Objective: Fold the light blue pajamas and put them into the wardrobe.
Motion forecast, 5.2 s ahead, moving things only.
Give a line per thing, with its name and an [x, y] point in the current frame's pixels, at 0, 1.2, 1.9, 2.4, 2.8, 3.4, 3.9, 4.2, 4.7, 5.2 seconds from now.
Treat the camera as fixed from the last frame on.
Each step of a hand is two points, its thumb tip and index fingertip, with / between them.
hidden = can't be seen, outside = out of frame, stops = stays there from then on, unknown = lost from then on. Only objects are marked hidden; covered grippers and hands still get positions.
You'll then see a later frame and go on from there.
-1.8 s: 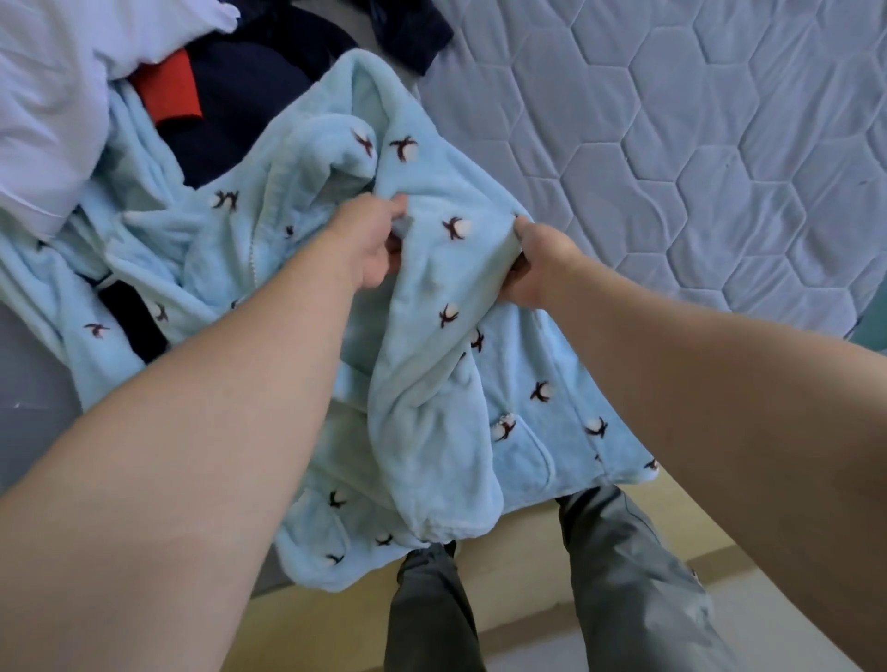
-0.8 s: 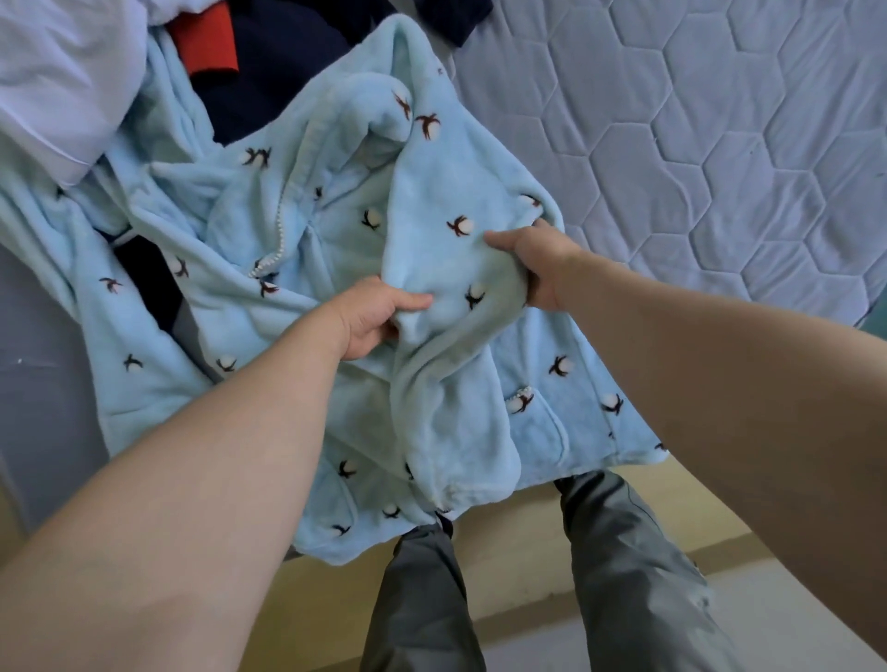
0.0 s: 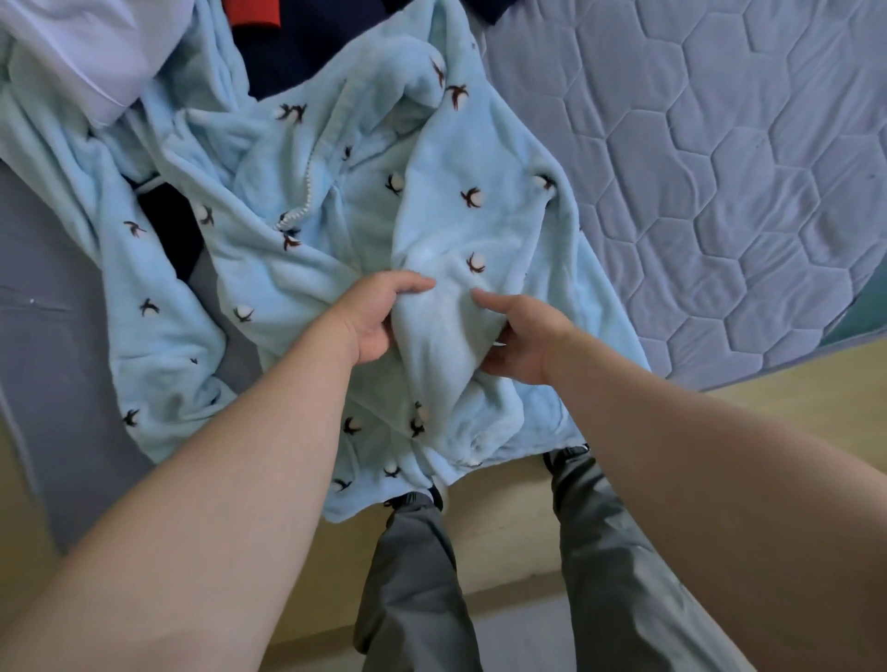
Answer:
light blue pajama top: [402, 256] [388, 263] [393, 269] [390, 271] [388, 271] [391, 270] [389, 270] [378, 236] [385, 247] [390, 247]
left hand: [432, 293]/[444, 284] [396, 377]/[401, 371] [375, 377]/[372, 394] [379, 464]/[376, 444] [378, 430]/[358, 410] [311, 277]/[286, 280] [266, 175]/[260, 174] outside [233, 66]/[198, 74] [243, 127]/[209, 110]
right hand: [467, 297]/[467, 312] [523, 267]/[512, 299] [470, 345]/[468, 354] [396, 471]/[410, 454] [464, 407]/[467, 416] [477, 217]/[492, 200] [416, 80]/[413, 40] outside [342, 25]/outside [357, 47]/[386, 7]

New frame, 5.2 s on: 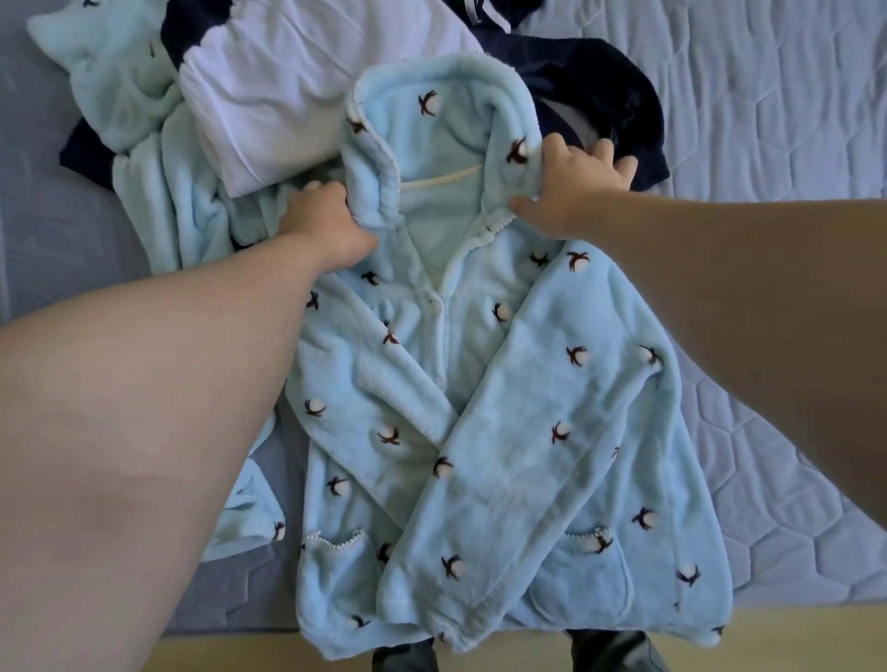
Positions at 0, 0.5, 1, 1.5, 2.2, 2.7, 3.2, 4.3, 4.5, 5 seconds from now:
light blue pajama top: [485, 381] [482, 390] [490, 518] [496, 517] [505, 513] [502, 432] [494, 413] [366, 437] [365, 440] [385, 453]
left hand: [374, 235]/[343, 210] [361, 221]/[337, 214] [379, 484]/[336, 476] [357, 615]/[392, 580] [363, 456]/[367, 419] [340, 344]/[320, 321] [502, 510]/[500, 412] [286, 493]/[325, 494] [276, 484]/[332, 496] [376, 432]/[360, 436]
right hand: [511, 198]/[546, 171] [521, 195]/[556, 175] [564, 483]/[580, 437] [621, 613]/[571, 578] [623, 430]/[613, 379] [653, 326]/[642, 301] [630, 366]/[637, 395] [238, 465]/[293, 400] [283, 479]/[298, 470] [375, 537]/[367, 507]

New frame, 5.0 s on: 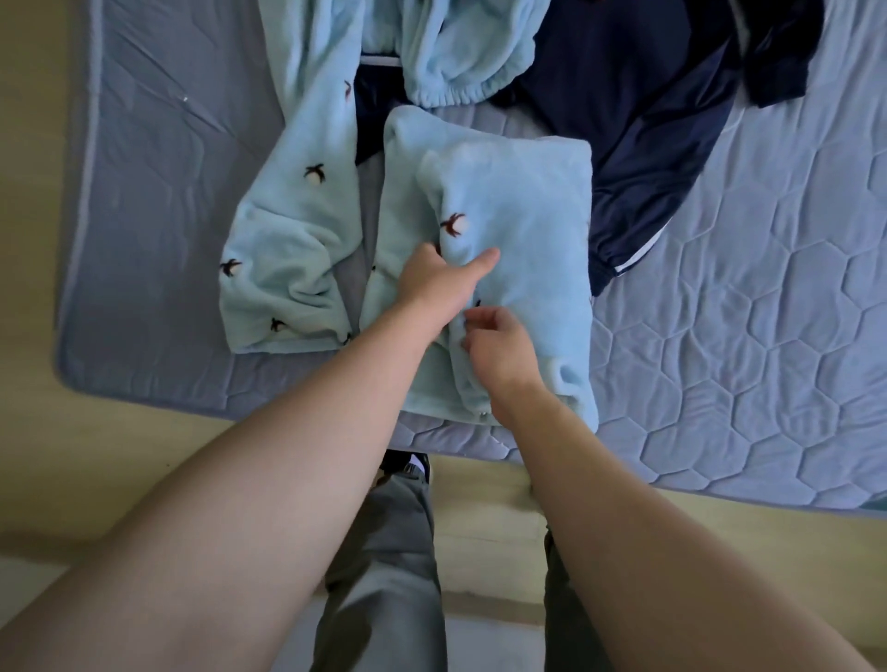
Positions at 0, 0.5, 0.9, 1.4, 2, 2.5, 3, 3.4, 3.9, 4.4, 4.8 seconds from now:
light blue pajama top: [492, 270] [507, 272] [461, 255] [448, 251] [442, 248] [446, 253] [444, 257] [445, 261] hidden hidden hidden
left hand: [494, 246]/[463, 257] [504, 175]/[497, 168] [409, 161]/[376, 180] [407, 225]/[378, 219] [431, 240]/[429, 205] [503, 185]/[504, 137] [411, 236]/[362, 220] [411, 245]/[403, 242] unknown
right hand: [468, 339]/[461, 317] [509, 412]/[523, 374] [385, 389]/[382, 371] [468, 266]/[494, 227] [439, 282]/[471, 244] [417, 325]/[453, 287] [509, 273]/[539, 275] [495, 257]/[501, 267] unknown

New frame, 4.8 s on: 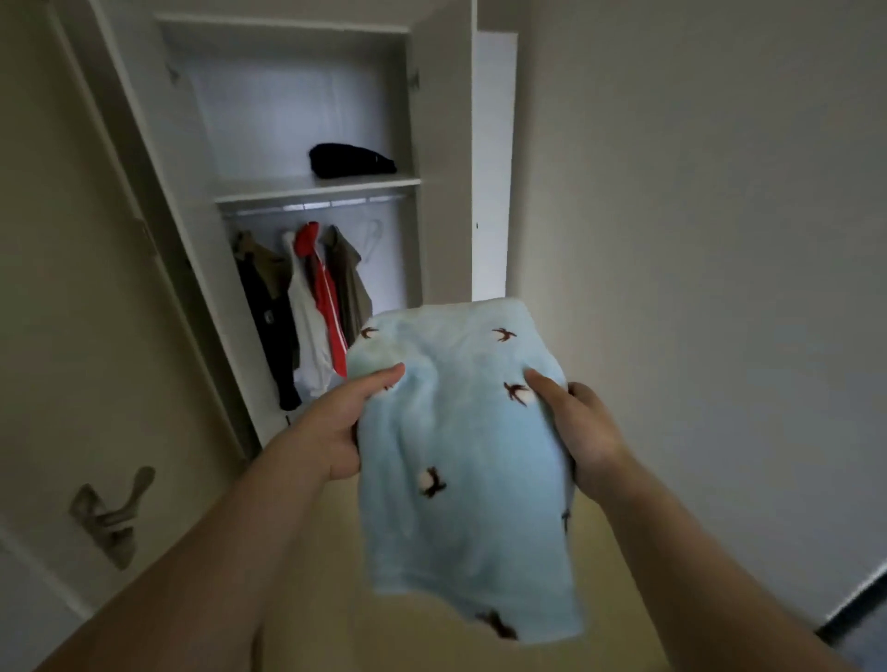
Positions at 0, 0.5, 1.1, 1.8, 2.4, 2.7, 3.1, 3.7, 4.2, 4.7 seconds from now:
light blue pajama top: [464, 457] [394, 296] [358, 229] [346, 170] [356, 146] [353, 117] [348, 141] [343, 138] [343, 140] [344, 131]
left hand: [410, 371]/[420, 383] [353, 227]/[355, 241] [328, 173]/[328, 183] [325, 127]/[324, 135] [324, 110]/[327, 109] [330, 104]/[311, 99] [338, 142]/[330, 127] [327, 143]/[325, 127] [330, 151]/[324, 126] [319, 130]/[318, 115]
right hand: [521, 373]/[520, 395] [426, 222]/[432, 242] [381, 176]/[387, 191] [358, 131]/[360, 138] [357, 111]/[356, 118] [351, 88]/[352, 76] [351, 136]/[355, 134] [354, 145]/[355, 124] [362, 142]/[362, 126] [366, 122]/[370, 121]

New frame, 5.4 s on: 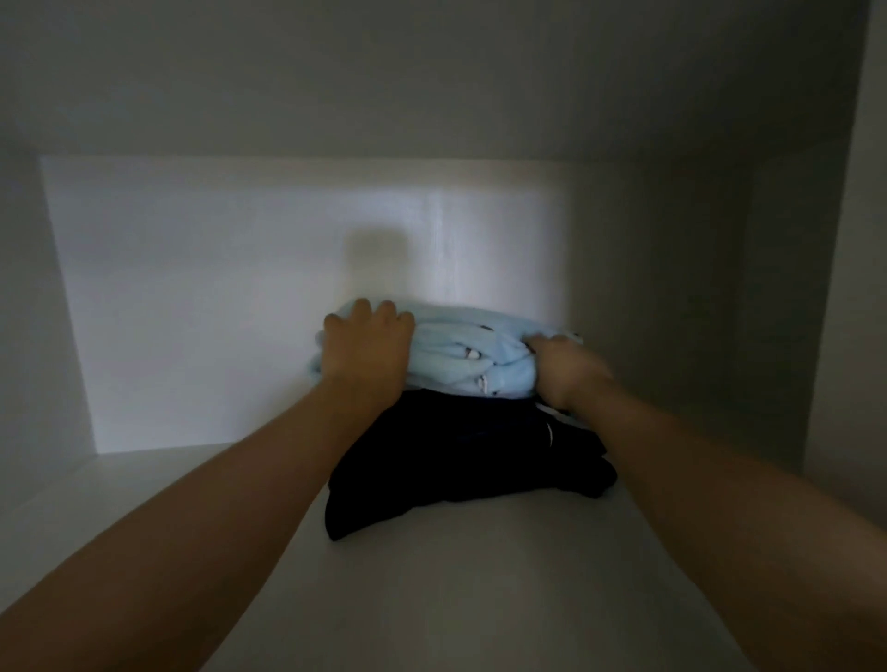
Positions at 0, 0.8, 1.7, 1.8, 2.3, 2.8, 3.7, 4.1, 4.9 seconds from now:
light blue pajama top: [460, 352] [451, 388] [454, 383] [450, 387] [450, 387] hidden hidden hidden hidden
left hand: [402, 369]/[400, 326] [413, 345]/[400, 336] [431, 345]/[414, 334] [460, 378]/[425, 365] unknown
right hand: [529, 371]/[528, 342] [454, 328]/[469, 326] [489, 354]/[492, 361] [490, 367]/[494, 377] unknown

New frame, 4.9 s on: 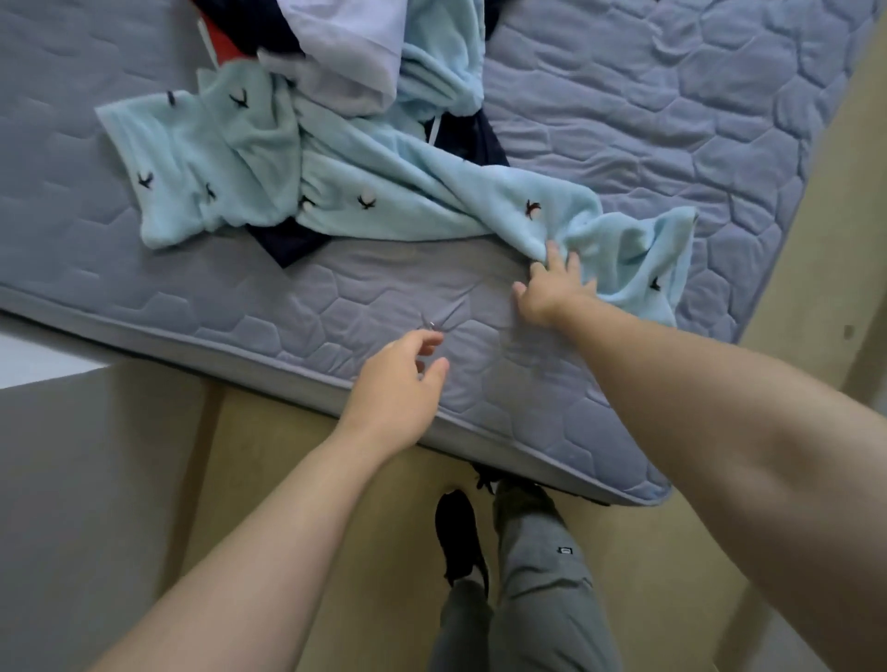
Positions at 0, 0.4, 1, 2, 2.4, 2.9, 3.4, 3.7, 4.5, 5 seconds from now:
light blue pajama pants: [381, 173] [354, 160] [200, 404] hidden hidden hidden hidden hidden hidden hidden
left hand: [443, 357]/[443, 336] [424, 326]/[426, 327] unknown
right hand: [518, 284]/[535, 271] [505, 307]/[507, 294] unknown

